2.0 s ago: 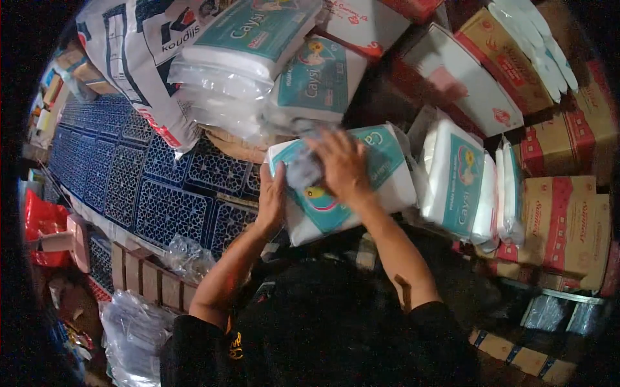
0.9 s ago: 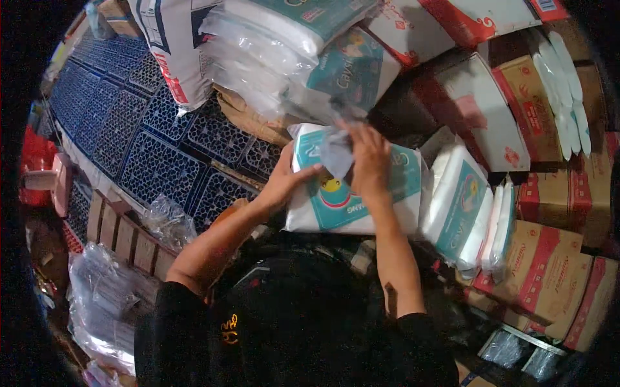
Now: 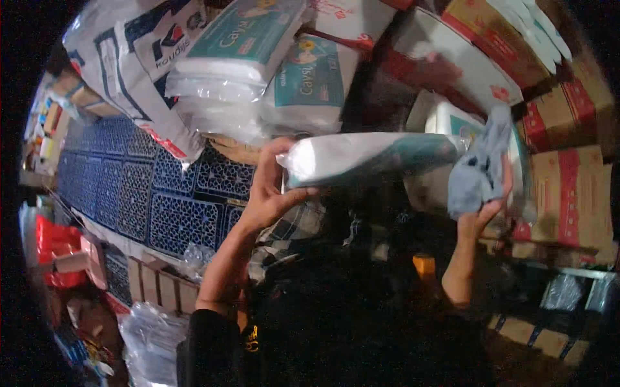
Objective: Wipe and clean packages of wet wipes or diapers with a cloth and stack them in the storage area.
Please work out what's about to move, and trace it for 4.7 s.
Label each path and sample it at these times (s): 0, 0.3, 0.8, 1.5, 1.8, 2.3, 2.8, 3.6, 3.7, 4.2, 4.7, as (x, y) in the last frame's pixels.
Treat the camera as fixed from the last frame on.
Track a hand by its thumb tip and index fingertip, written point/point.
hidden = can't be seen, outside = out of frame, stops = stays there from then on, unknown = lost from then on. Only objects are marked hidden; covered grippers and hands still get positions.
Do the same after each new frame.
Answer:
grey-blue cloth: (480, 169) (345, 158) (425, 163) (296, 199) (357, 149) (401, 210) (337, 159) (305, 201) (376, 175) (443, 167) (468, 174)
teal and white Caysi wipes pack: (373, 158) (376, 154) (364, 181) (354, 178) (350, 182) (349, 184) (351, 176) (409, 173) (368, 177) (373, 176) (397, 154)
left hand: (312, 193)/(293, 139) (318, 199)/(304, 154) (307, 218)/(311, 206) (270, 171)/(286, 169) (298, 177)/(284, 160) (298, 172)/(291, 160) (291, 162)/(288, 148) (305, 214)/(299, 171) (310, 224)/(296, 178) (324, 215)/(310, 173) (325, 181)/(307, 141)
right hand: (479, 176)/(503, 154) (346, 184)/(349, 143) (427, 169)/(441, 139) (310, 230)/(294, 208) (367, 155)/(366, 129) (394, 230)/(403, 204) (337, 177)/(342, 141) (324, 203)/(323, 173) (383, 186)/(388, 153) (439, 172)/(453, 158) (471, 171)/(478, 160)

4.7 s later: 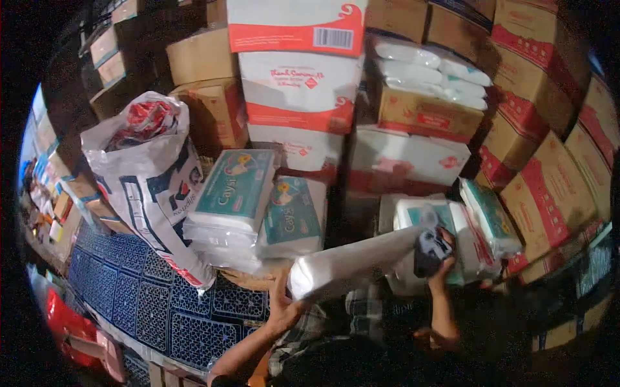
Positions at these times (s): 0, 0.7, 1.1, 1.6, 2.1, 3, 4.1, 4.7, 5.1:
grey-blue cloth: (431, 247) (429, 246) (426, 244) (424, 243) (417, 243) (285, 241) (328, 280) (344, 229) (340, 218)
teal and white Caysi wipes pack: (356, 261) (294, 216) (291, 212) (289, 212) (282, 212) (282, 212) (282, 212) (282, 212) (295, 206)
teal and white Caysi wipes pack: (232, 192) (232, 192) (232, 192) (232, 192) (232, 193) (233, 227) (315, 288) (301, 307) (300, 302)
left hand: (308, 294)/(291, 269) (298, 256)/(294, 235) (283, 243)/(287, 224) (285, 259)/(280, 246) (224, 233)/(224, 240) (212, 256)/(218, 252) (272, 296)/(279, 291) (258, 319)/(264, 315) (256, 315)/(263, 310)
right hand: (432, 243)/(435, 232) (427, 247)/(434, 237) (428, 249)/(434, 237) (425, 245)/(432, 235) (420, 245)/(423, 232) (275, 225)/(269, 225) (336, 301)/(321, 277) (341, 212)/(339, 213) (332, 208)/(329, 210)

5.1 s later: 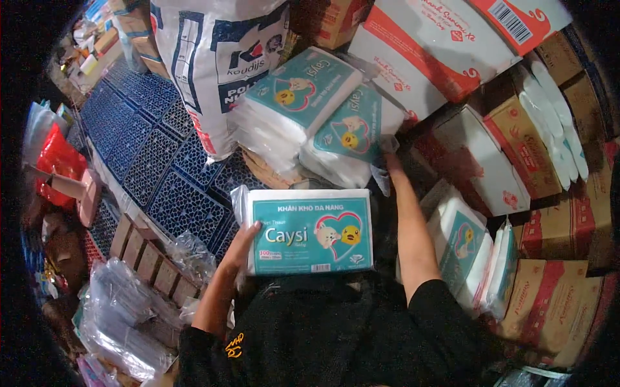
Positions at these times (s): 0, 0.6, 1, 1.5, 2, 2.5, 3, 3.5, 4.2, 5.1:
grey-blue cloth: (384, 166) (379, 155) (384, 180) (262, 218) (359, 212) (305, 192) (438, 218) (310, 235) (387, 214) (288, 209)
teal and white Caysi wipes pack: (309, 232) (309, 231) (310, 226) (317, 227) (316, 228) (320, 229) (358, 221) (333, 223) (338, 219) (363, 226)
left hand: (257, 223)/(265, 217) (260, 224)/(265, 220) (260, 212)/(269, 216) (245, 205)/(272, 208) (281, 224)/(283, 215) (281, 232)/(271, 206) (302, 223)/(302, 194) (271, 213)/(274, 202) (301, 204)/(300, 193) (281, 231)/(280, 208)
right hand: (382, 152)/(378, 152) (375, 144)/(374, 137) (389, 174)/(395, 163) (273, 245)/(256, 223) (364, 220)/(363, 189) (308, 199)/(301, 180) (444, 214)/(448, 201) (314, 266)/(297, 243) (397, 220)/(405, 195) (297, 233)/(286, 209)

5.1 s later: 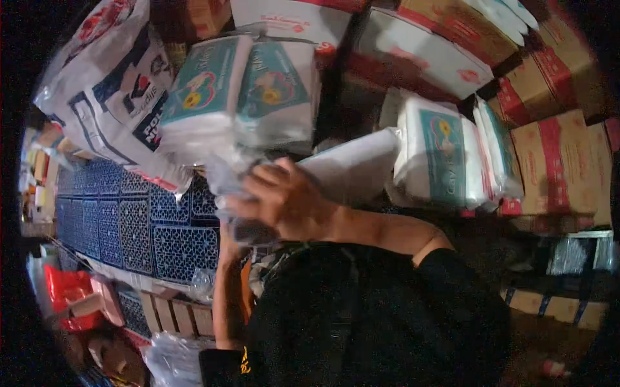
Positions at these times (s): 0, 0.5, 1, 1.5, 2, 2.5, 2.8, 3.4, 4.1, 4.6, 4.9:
grey-blue cloth: (237, 198) (377, 149) (374, 202) (369, 179) (426, 171) (430, 175) (437, 173) (453, 33) outside outside (499, 12)
teal and white Caysi wipes pack: (329, 174) (308, 192) (300, 182) (288, 151) (311, 60) (285, 82) (293, 72) (286, 78) stops
left hand: (257, 219)/(246, 199) (273, 226)/(248, 197) (278, 230)/(260, 208) (257, 212)/(230, 185) (258, 112)/(258, 84) (265, 127)/(280, 104) (261, 119)/(279, 88) (275, 159)/(273, 150) (277, 180)/(274, 175) (307, 168)/(305, 165) (313, 155)/(315, 154)
right hand: (259, 216)/(235, 199) (374, 155)/(387, 129) (375, 199)/(377, 186) (375, 180)/(383, 166) (428, 173)/(435, 162) (428, 179)/(437, 165) (442, 175)/(454, 160) (464, 20)/(470, 23) outside outside (513, 6)/(505, 1)

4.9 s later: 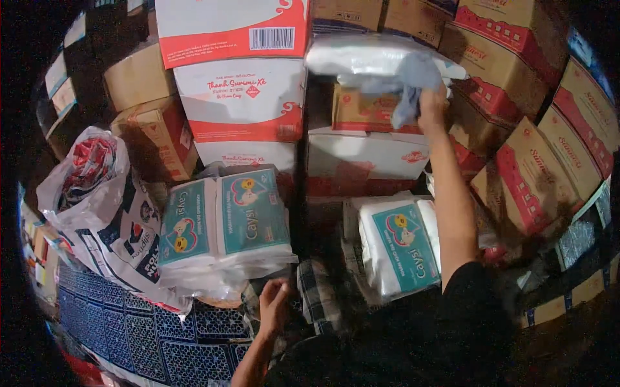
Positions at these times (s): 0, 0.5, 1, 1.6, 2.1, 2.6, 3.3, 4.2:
grey-blue cloth: (412, 85) (356, 311) (358, 275) (303, 298) (364, 303) (274, 309) (275, 306) (356, 301)
teal and white Caysi wipes pack: (373, 58) (321, 238) (308, 299) (309, 308) (310, 313) (317, 310) (313, 318) (291, 303)
left hand: (284, 285)/(286, 283) (276, 254)/(288, 243) (259, 292)/(274, 287) (260, 302)/(267, 294) (259, 297)/(265, 291) (248, 300)/(266, 291) (284, 310)/(279, 295) (270, 321)/(245, 301)
right hand: (421, 72)/(414, 68) (355, 314)/(356, 292) (363, 284)/(359, 260) (315, 291)/(293, 280) (368, 327)/(357, 309) (291, 323)/(273, 311) (285, 300)/(274, 285) (358, 301)/(368, 279)

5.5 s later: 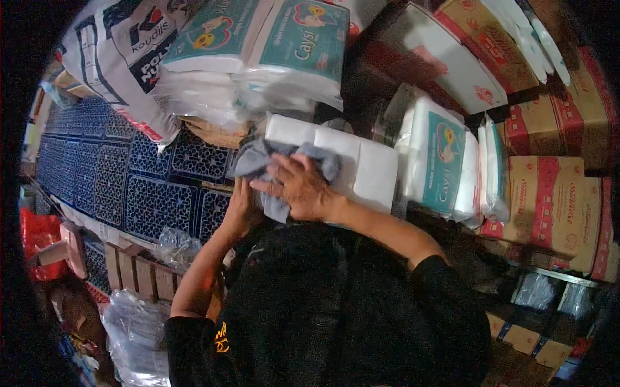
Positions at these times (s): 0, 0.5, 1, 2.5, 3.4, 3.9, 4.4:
grey-blue cloth: (276, 172) (355, 163) (392, 170) (297, 182) (315, 165) (357, 172) (369, 212)
teal and white Caysi wipes pack: (327, 169) (322, 177) (327, 175) (317, 180) (314, 179) (312, 179) (309, 171)
left hand: (261, 207)/(253, 172) (274, 180)/(264, 167) (300, 131)/(284, 123) (254, 189)/(270, 178) (270, 186)/(247, 155) (267, 179)/(260, 165) (257, 176)/(253, 151)
right hand: (287, 201)/(255, 184) (359, 177)/(355, 153) (382, 193)/(390, 161) (303, 209)/(283, 169) (324, 192)/(315, 160) (367, 186)/(381, 160) (375, 222)/(377, 203)

